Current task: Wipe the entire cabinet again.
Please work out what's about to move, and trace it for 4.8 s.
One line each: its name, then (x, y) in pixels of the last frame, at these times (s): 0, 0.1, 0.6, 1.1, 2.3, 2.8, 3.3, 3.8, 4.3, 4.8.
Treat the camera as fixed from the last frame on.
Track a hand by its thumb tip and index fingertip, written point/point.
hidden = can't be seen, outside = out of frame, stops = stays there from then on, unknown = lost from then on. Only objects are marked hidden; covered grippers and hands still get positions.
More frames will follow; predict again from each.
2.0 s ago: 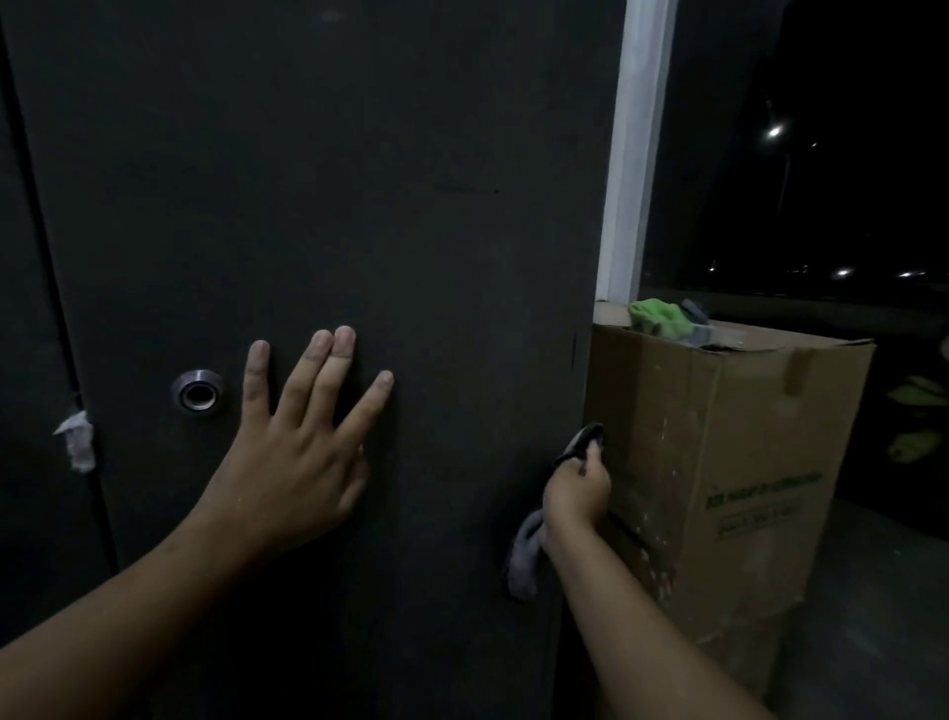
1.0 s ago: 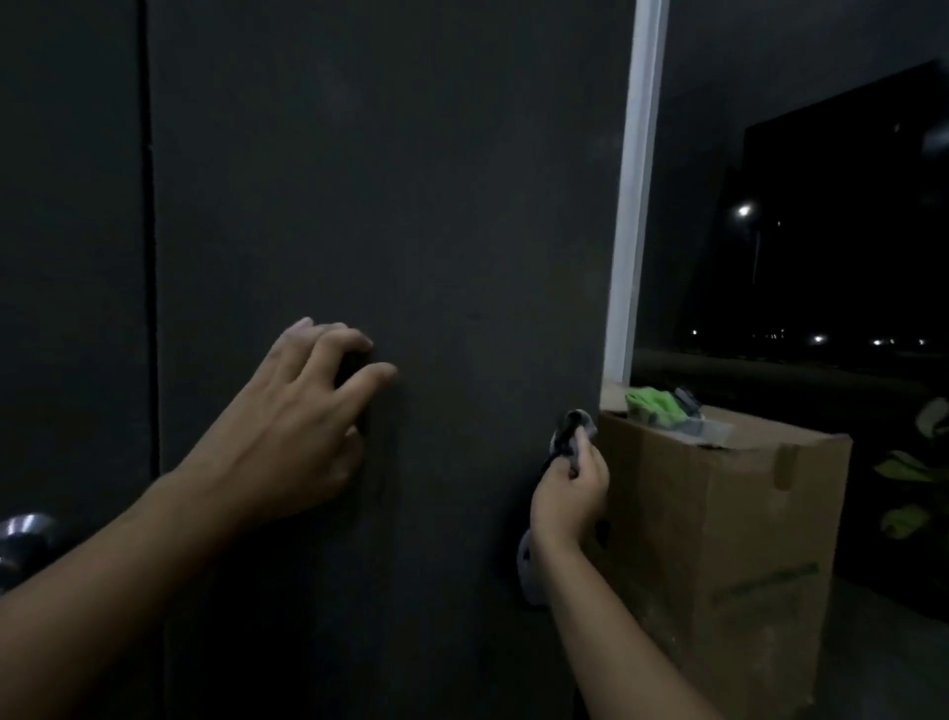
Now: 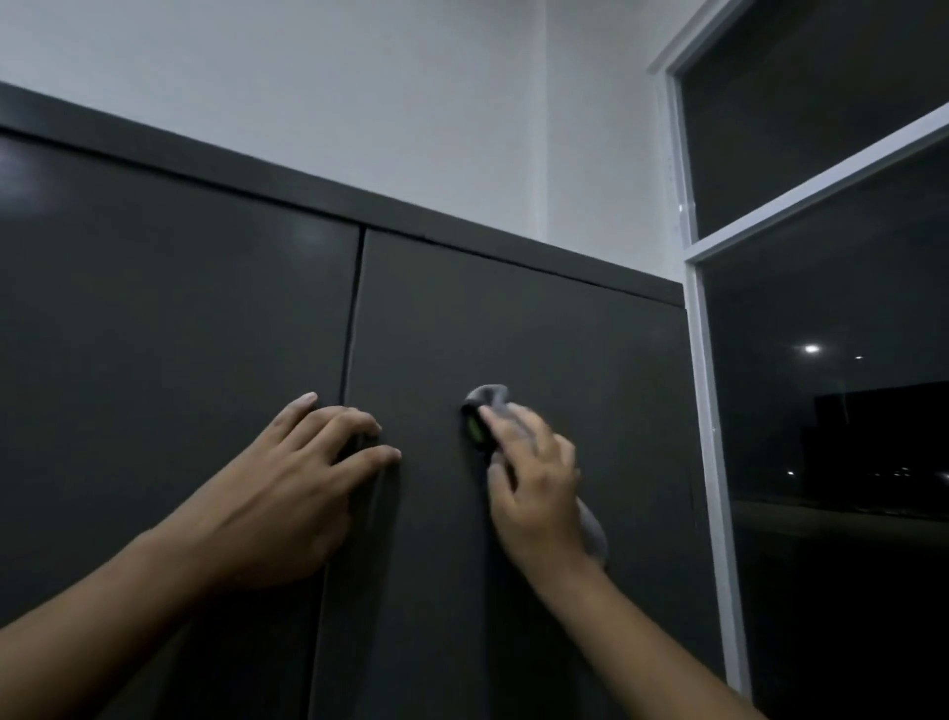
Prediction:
green and grey microfiber cloth: (516, 445) (473, 484) (439, 317) (235, 328) outside outside outside (270, 171) (421, 240) (574, 312)
left hand: (344, 506)/(386, 450) (331, 470)/(370, 417) (142, 394)/(203, 349) outside outside outside outside outside (176, 285)/(201, 193) (435, 318)/(446, 254)
right hand: (499, 457)/(483, 411) (425, 498)/(391, 459) (446, 305)/(447, 266) (238, 351)/(191, 314) outside outside outside (256, 176)/(277, 141) (416, 206)/(409, 179) (582, 307)/(572, 270)

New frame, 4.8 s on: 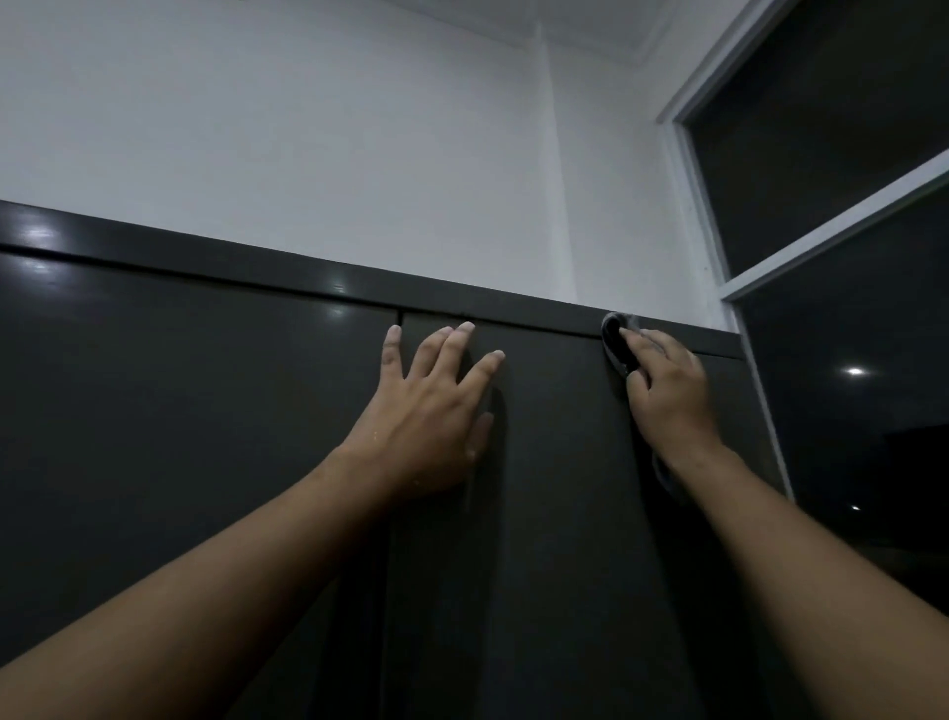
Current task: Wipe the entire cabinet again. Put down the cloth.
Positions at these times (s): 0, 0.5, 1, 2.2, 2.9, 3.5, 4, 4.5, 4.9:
green and grey microfiber cloth: (635, 379) (749, 413) (742, 470) outside outside outside outside outside outside
left hand: (492, 406)/(498, 336) (625, 427)/(618, 363) (637, 454)/(620, 383) outside outside outside outside outside outside
right hand: (643, 374)/(627, 334) (756, 378)/(740, 346) (722, 469)/(691, 442) outside outside outside outside outside outside

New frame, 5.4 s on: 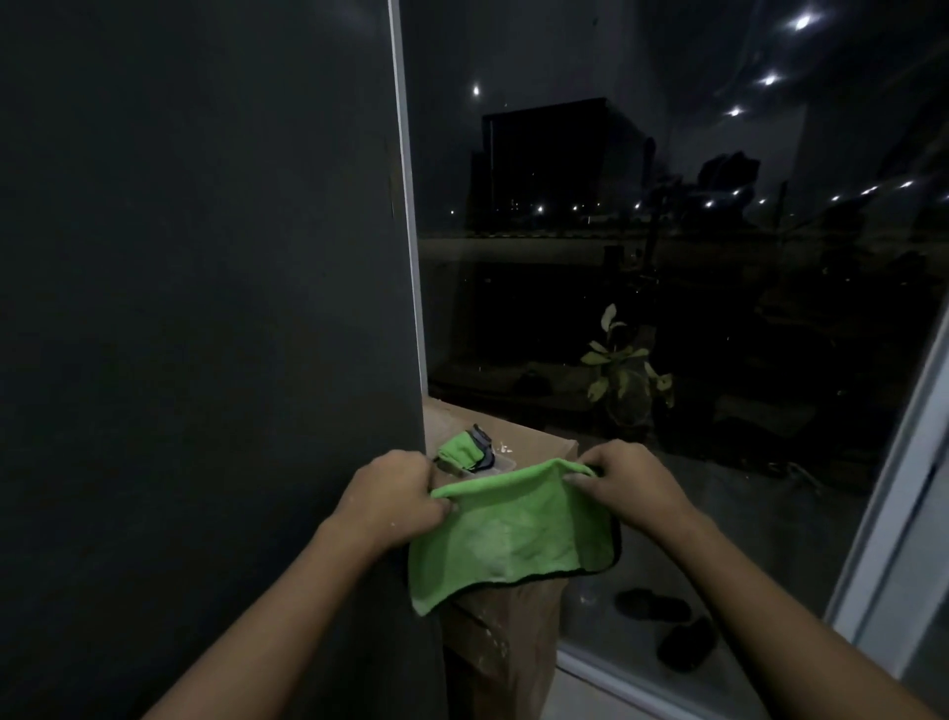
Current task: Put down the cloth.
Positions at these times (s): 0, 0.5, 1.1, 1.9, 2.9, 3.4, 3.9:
green and grey microfiber cloth: (512, 530) (496, 526) (475, 508) (508, 457) (492, 449) (493, 456) (493, 460)
left hand: (458, 496)/(429, 491) (494, 482)/(479, 504) (455, 487)/(469, 473) (510, 488)/(487, 442) (488, 454)/(473, 457) (482, 460)/(483, 449) (500, 472)/(489, 470)
right hand: (566, 476)/(575, 481) (498, 487)/(513, 505) (514, 472)/(515, 442) (513, 451)/(503, 405) (500, 449)/(501, 447) (503, 469)/(496, 445) (504, 460)/(496, 442)

